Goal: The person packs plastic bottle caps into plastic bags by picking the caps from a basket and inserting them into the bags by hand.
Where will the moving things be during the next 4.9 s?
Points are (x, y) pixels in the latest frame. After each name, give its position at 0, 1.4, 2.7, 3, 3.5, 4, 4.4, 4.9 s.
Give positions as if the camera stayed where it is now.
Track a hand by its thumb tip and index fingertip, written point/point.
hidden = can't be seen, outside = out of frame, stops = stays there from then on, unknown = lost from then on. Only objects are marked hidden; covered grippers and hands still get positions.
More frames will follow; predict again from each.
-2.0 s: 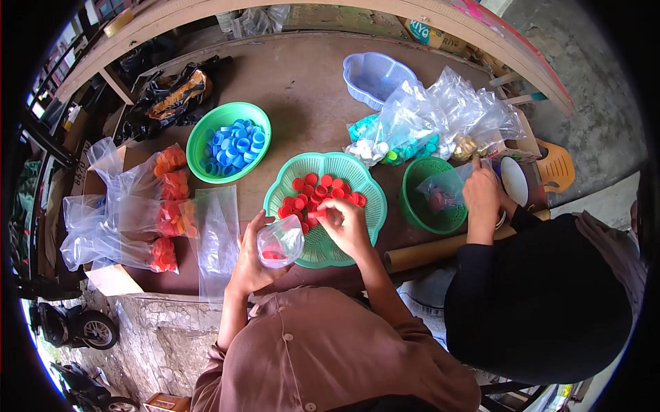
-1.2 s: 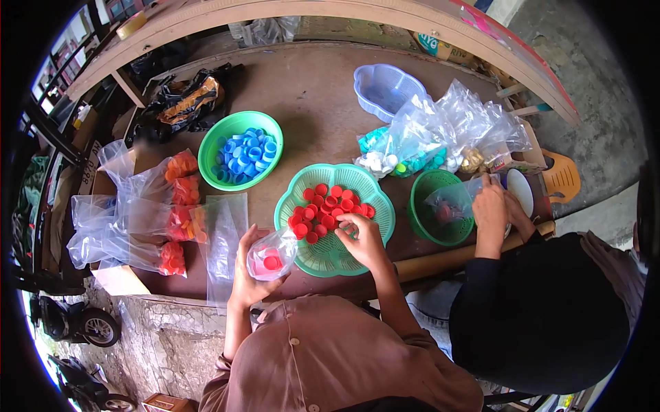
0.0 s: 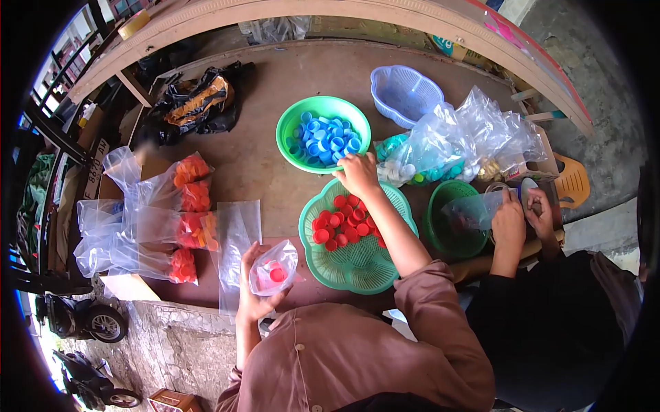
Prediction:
clear plastic bag: (273, 268) (280, 285) (225, 233) (226, 231) (253, 244) (285, 275) stops
red bottle cap: (277, 274) (275, 297) hidden hidden hidden hidden hidden hidden
red bottle cap: hidden (323, 243) (315, 262) (316, 266) (315, 268) (354, 246) (367, 250) (285, 281)
left hand: (289, 289)/(255, 243) (296, 303)/(262, 259) (238, 238)/(203, 208) (241, 235)/(206, 204) (267, 259)/(234, 219) (298, 291)/(272, 252) (300, 293)/(277, 257) (301, 291)/(279, 255)
right hand: (335, 175)/(339, 168) (324, 248)/(322, 242) (330, 264)/(324, 247) (330, 266)/(321, 250) (328, 266)/(320, 254) (348, 248)/(348, 235) (368, 253)/(374, 249) (298, 277)/(297, 264)

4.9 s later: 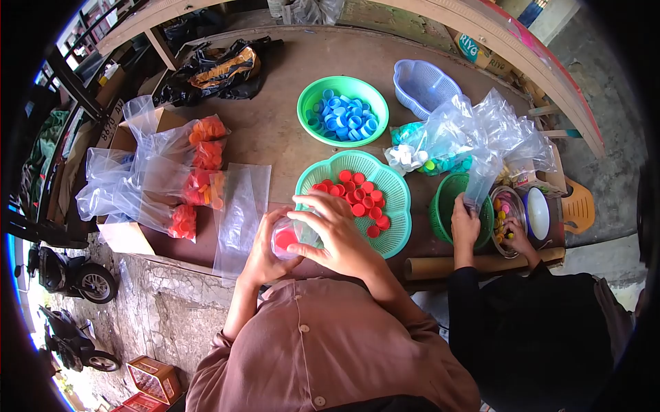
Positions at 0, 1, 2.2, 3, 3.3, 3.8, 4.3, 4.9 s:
orange bottle cap: hidden (327, 193) (283, 240) hidden hidden hidden hidden hidden
red bottle cap: hidden hidden hidden (360, 227) (328, 218) hidden hidden hidden
red bottle cap: hidden hidden hidden hidden hidden (374, 213) (307, 230) hidden
right hand: (302, 229)/(304, 215) (335, 193)/(323, 195) (348, 227)/(352, 222) (355, 228)/(364, 220) (325, 228)/(333, 204) (371, 226)/(377, 215) (312, 234)/(311, 219) (370, 216)/(376, 206)

